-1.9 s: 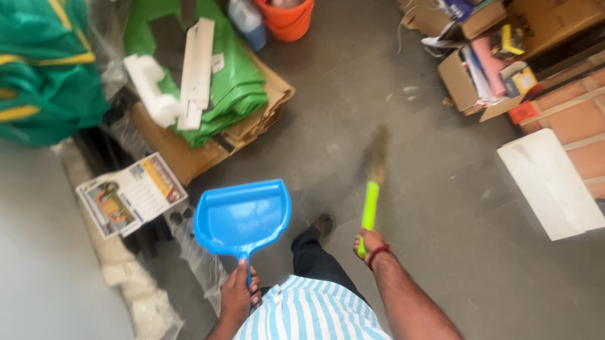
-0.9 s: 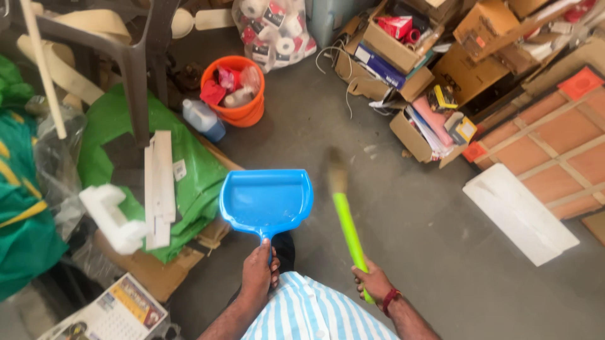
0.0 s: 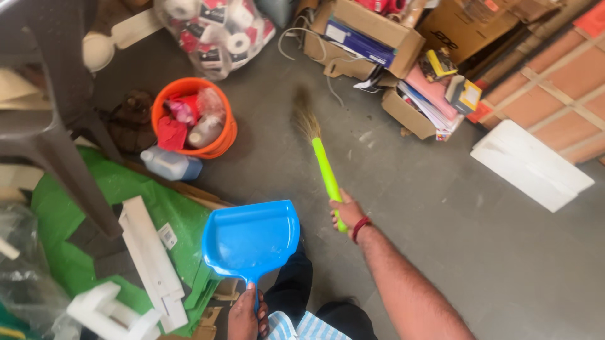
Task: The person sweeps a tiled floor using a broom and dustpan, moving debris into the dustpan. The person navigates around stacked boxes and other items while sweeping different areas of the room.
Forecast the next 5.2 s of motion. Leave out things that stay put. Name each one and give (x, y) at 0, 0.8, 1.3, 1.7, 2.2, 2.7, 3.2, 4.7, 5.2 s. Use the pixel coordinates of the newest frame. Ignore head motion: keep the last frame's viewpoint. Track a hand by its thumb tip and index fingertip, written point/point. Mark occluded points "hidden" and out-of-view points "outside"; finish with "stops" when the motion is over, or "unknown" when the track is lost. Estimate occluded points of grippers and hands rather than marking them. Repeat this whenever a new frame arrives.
blue plastic dustpan: (251, 242) (305, 232) (379, 286) (442, 302) (505, 269) (550, 196) (586, 170) outside outside
grass broom with lime green handle: (320, 154) (447, 276) (429, 326) outside (472, 296) (581, 233) outside outside outside
left hand: (251, 279)/(263, 295) (292, 263)/(296, 283) (364, 311)/(360, 330) (420, 328)/outside (485, 292)/(474, 310) (536, 215)/(524, 234) (573, 188)/(557, 208) outside outside
right hand: (321, 193)/(333, 175) (406, 301)/(418, 299) outside outside (465, 334)/(459, 325) (548, 273)/(547, 262) (588, 254)/(578, 254) outside outside

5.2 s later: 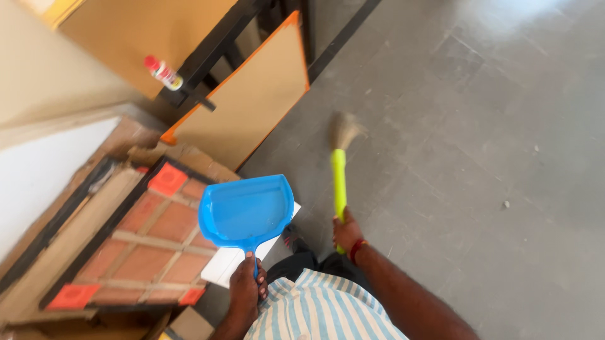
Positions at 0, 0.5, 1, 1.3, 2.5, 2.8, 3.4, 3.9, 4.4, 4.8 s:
blue plastic dustpan: (247, 213) (266, 169) (322, 132) (342, 103) (459, 34) (482, 26) (483, 15) (527, 56) outside outside
grass broom with lime green handle: (338, 168) (351, 135) (410, 80) (475, 94) (418, 189) (406, 164) (493, 175) (481, 176) (580, 208) (556, 231)
left hand: (250, 240)/(263, 256) (269, 194)/(281, 210) (320, 163)/(328, 179) (338, 128)/(344, 146) (438, 35)/(423, 46) (454, 23)/(436, 31) (458, 11)/(439, 17) (508, 51)/(490, 58) (596, 79)/(574, 86) outside
right hand: (326, 203)/(332, 192) (330, 148)/(330, 150) (403, 102)/(403, 104) (450, 115)/(456, 117) (372, 193)/(379, 205) (380, 166)/(373, 173) (428, 167)/(423, 175) (461, 174)/(443, 179) (518, 193)/(518, 221) (533, 204)/(517, 211)

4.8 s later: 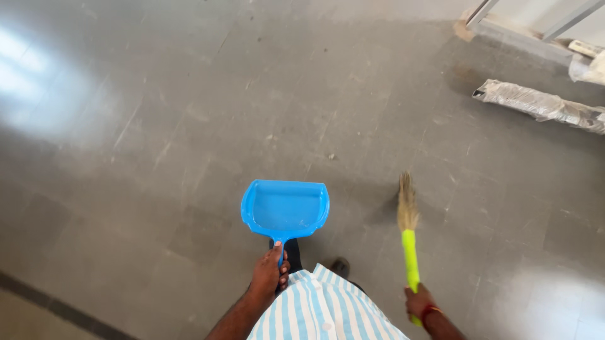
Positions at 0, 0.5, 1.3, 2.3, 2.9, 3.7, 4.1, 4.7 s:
blue plastic dustpan: (285, 212) (270, 152) (284, 142) (351, 112) (346, 127) (347, 133) (358, 137) (320, 229)
grass broom with lime green handle: (408, 241) (327, 150) (337, 153) (420, 103) (460, 159) (534, 220) (439, 138) (384, 170)
left hand: (280, 235)/(287, 252) (262, 170)/(266, 188) (274, 156)/(276, 174) (348, 125)/(356, 146) (344, 143)/(354, 161) (343, 148)/(352, 167) (355, 152)/(365, 172) (332, 252)/(351, 260)
right hand: (394, 273)/(400, 279) (327, 201)/(345, 191) (333, 198)/(346, 191) (422, 149)/(433, 139) (441, 185)/(447, 186) (486, 244)/(494, 238) (448, 176)/(453, 173) (408, 205)/(409, 204)

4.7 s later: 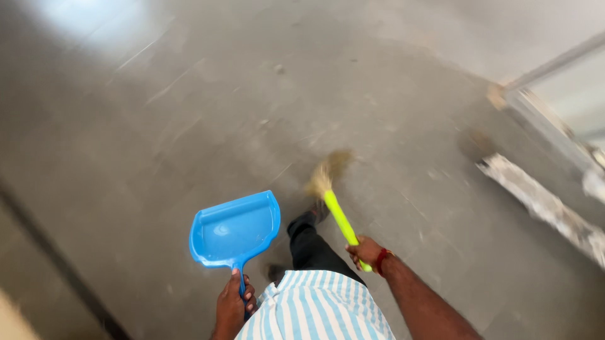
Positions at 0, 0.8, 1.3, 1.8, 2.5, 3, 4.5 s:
blue plastic dustpan: (235, 231) (177, 328) (176, 274) (156, 248) (143, 284) (121, 324) outside
grass broom with lime green handle: (332, 201) (242, 282) (228, 188) (228, 190) (165, 227) (188, 171) outside
left hand: (235, 259)/(251, 274) outside (188, 296)/(212, 298) (175, 268)/(200, 266) (169, 294)/(192, 284) (145, 331)/(168, 319) outside
right hand: (337, 245)/(341, 244) (256, 299)/(261, 303) (279, 235)/(282, 232) (254, 203)/(259, 189) (214, 227)/(220, 225) (205, 198)/(210, 200) outside

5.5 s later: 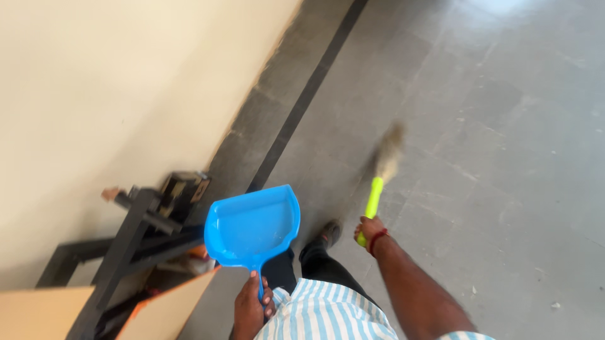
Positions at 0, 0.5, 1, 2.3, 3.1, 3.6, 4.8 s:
blue plastic dustpan: (252, 229) (269, 129) (245, 47) outside outside outside outside
grass broom with lime green handle: (377, 186) (320, 142) (318, 40) outside outside outside outside
left hand: (252, 271)/(266, 284) (263, 159)/(273, 177) (235, 74)/(243, 96) outside outside outside outside
right hand: (353, 205)/(357, 208) (320, 171)/(335, 159) (301, 83)/(314, 84) (414, 4)/(409, 14) outside outside outside

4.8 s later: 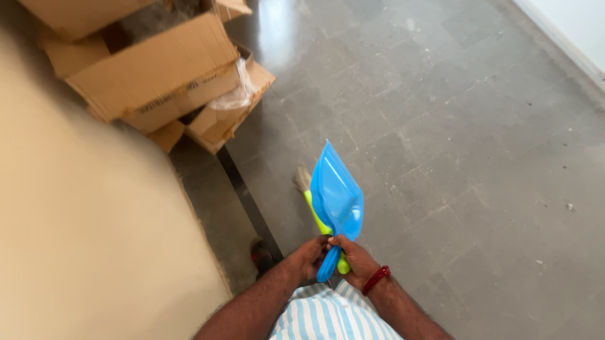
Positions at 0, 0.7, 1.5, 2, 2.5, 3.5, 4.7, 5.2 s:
blue plastic dustpan: (337, 198) (331, 240) (368, 254) (405, 229) (443, 226) (428, 185) (510, 153) (490, 133)
grass broom with lime green handle: (314, 208) (261, 248) (304, 273) (312, 238) (381, 230) (353, 181) (442, 126) (367, 88)
left hand: (340, 226)/(352, 244) (275, 285)/(269, 293) (329, 311)/(311, 302) (336, 291)/(308, 275) (396, 263)/(376, 254) (362, 212)/(344, 198) (435, 152)/(424, 142) (379, 114)/(359, 110)
right hand: (324, 231)/(320, 236) (326, 249)/(327, 257) (367, 262)/(369, 270) (411, 242)/(412, 248) (446, 235)/(447, 243) (433, 197)/(430, 204) (511, 161)/(510, 168) (497, 144)/(491, 150)

